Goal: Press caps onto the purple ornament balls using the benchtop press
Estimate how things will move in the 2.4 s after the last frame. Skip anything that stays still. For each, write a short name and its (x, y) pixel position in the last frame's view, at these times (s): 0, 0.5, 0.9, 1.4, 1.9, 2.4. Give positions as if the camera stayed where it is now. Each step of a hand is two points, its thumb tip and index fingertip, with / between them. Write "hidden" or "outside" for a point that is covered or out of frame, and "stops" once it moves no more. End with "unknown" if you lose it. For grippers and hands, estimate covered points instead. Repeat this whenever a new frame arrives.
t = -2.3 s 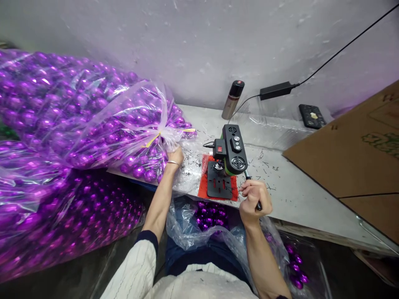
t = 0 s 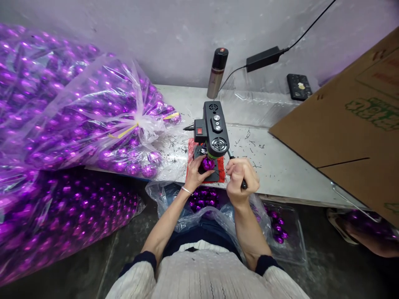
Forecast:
shiny purple ornament ball: (208, 164) (208, 164) (208, 163) (208, 163) (207, 175) hidden
black press lever handle: (240, 176) (231, 181) (230, 181) (227, 181) (238, 178) (237, 173)
left hand: (214, 171)/(206, 156) (214, 171)/(206, 156) (213, 171)/(206, 157) (213, 171)/(206, 156) (211, 184)/(207, 167) (164, 176)/(158, 164)
right hand: (235, 167)/(227, 176) (227, 179)/(220, 182) (227, 181)/(220, 183) (226, 181)/(219, 183) (234, 170)/(226, 179) (231, 179)/(239, 170)

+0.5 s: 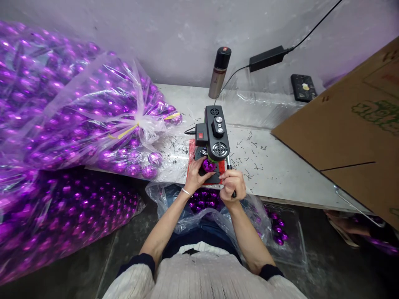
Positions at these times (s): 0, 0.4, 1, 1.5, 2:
shiny purple ornament ball: (209, 165) (209, 165) (208, 165) (208, 177) hidden
black press lever handle: (232, 184) (231, 184) (228, 184) (240, 181) (238, 177)
left hand: (214, 172)/(207, 157) (214, 172)/(207, 158) (214, 172)/(207, 158) (211, 185)/(208, 169) (164, 178)/(158, 165)
right hand: (228, 182)/(221, 185) (228, 184)/(221, 185) (227, 184)/(219, 186) (236, 173)/(227, 183) (233, 183)/(241, 173)

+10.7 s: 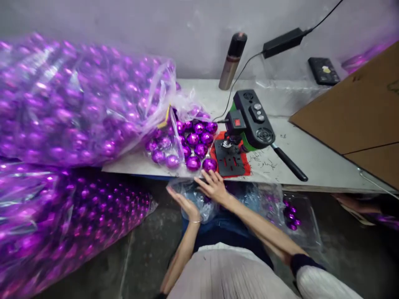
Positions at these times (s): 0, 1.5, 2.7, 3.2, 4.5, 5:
shiny purple ornament ball: (209, 165) (209, 165) (226, 158) (228, 159) (229, 157) (216, 182)
black press lever handle: (290, 164) (290, 164) (290, 164) (290, 167) (270, 173) (286, 166)
open clear plastic bag with a few purple balls: (215, 199) (227, 202) (232, 202) (238, 206) stops
left hand: (164, 191)/(153, 183) (206, 162)/(207, 159) (235, 165)/(225, 151) (236, 166)/(227, 151) (235, 165)/(227, 151) (227, 191)/(213, 173)

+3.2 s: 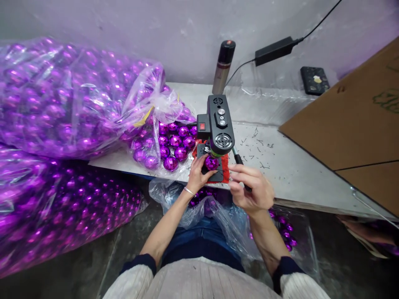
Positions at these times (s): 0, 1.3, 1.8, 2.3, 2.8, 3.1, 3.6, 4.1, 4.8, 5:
shiny purple ornament ball: (211, 163) (212, 161) (195, 185) hidden hidden hidden hidden hidden hidden hidden
shiny purple ornament ball: (170, 164) (170, 164) (170, 164) (170, 164) (170, 164) (170, 164) (170, 161) (175, 166) (201, 160) (206, 159)
black press lever handle: (243, 173) (234, 179) (244, 172) stops
open clear plastic bag with a few purple balls: (206, 208) (206, 208) (206, 208) (207, 212) (207, 230) (205, 226) (208, 220) (208, 221) (206, 218) (206, 218)
left hand: (216, 170)/(209, 154) (216, 169)/(209, 154) (203, 194)/(193, 175) (199, 229)/(204, 214) (171, 275)/(181, 264) (180, 230)/(185, 228) (176, 164)/(174, 154) (173, 162)/(172, 153) (204, 161)/(197, 153) (209, 163)/(201, 153)
right hand: (230, 184)/(232, 175) (231, 178)/(223, 181) (226, 191)/(232, 183) (234, 245)/(228, 251) unknown

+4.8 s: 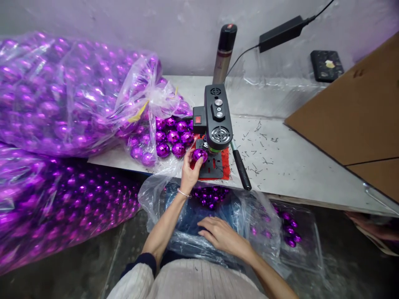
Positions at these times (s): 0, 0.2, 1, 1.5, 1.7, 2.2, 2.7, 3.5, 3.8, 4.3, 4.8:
shiny purple ornament ball: (199, 156) (204, 155) (211, 158) (210, 158) (209, 158) (209, 160) (201, 195) hidden hidden hidden hidden
shiny purple ornament ball: (178, 150) (178, 150) (178, 150) (178, 150) (178, 150) (178, 150) (178, 150) (201, 155) (207, 158) (211, 159) (211, 159)
black press lever handle: (242, 169) (242, 169) (243, 172) (235, 177) (234, 177) (236, 177) (238, 176) (247, 170) (246, 173) (242, 176) (235, 178)
left hand: (202, 158)/(196, 149) (209, 159)/(200, 149) (217, 167)/(208, 151) (217, 167)/(209, 152) (217, 167)/(209, 152) (216, 167)/(208, 151) (198, 178)/(184, 155) (205, 158)/(199, 149) (214, 165)/(205, 150) (216, 168)/(209, 151) (217, 169)/(209, 151)
right hand: (200, 232)/(196, 227) (200, 228)/(197, 224) (226, 181)/(236, 162) (229, 175)/(223, 178) (229, 176)/(223, 178) (232, 169)/(224, 177) (231, 167)/(225, 176) (238, 154)/(231, 171) (236, 158)/(229, 173) (234, 164)/(227, 175) (228, 174)/(223, 178)

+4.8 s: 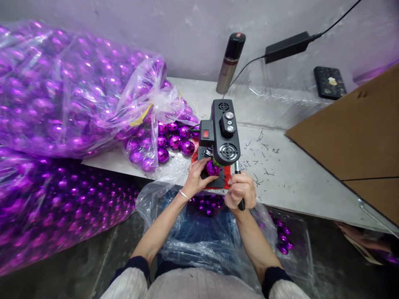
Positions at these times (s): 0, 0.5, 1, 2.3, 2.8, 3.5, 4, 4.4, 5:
shiny purple ornament ball: (213, 168) (212, 167) (213, 195) hidden hidden hidden hidden hidden hidden
shiny purple ornament ball: (188, 148) (188, 148) (188, 148) (193, 169) (208, 167) (211, 167) stops
black press lever handle: (240, 193) (233, 191) (248, 191) (256, 188) (254, 190) (239, 193) (238, 191) stops
left hand: (218, 178)/(211, 159) (217, 177)/(211, 159) (216, 204)/(211, 179) (199, 171)/(192, 158) (213, 175)/(205, 158) (217, 175)/(210, 159) stops
right hand: (234, 189)/(227, 191) (231, 189)/(224, 191) (242, 179)/(233, 189) (247, 171)/(242, 189) (245, 174)/(237, 189) (235, 187)/(228, 192) (233, 189)/(226, 191) stops

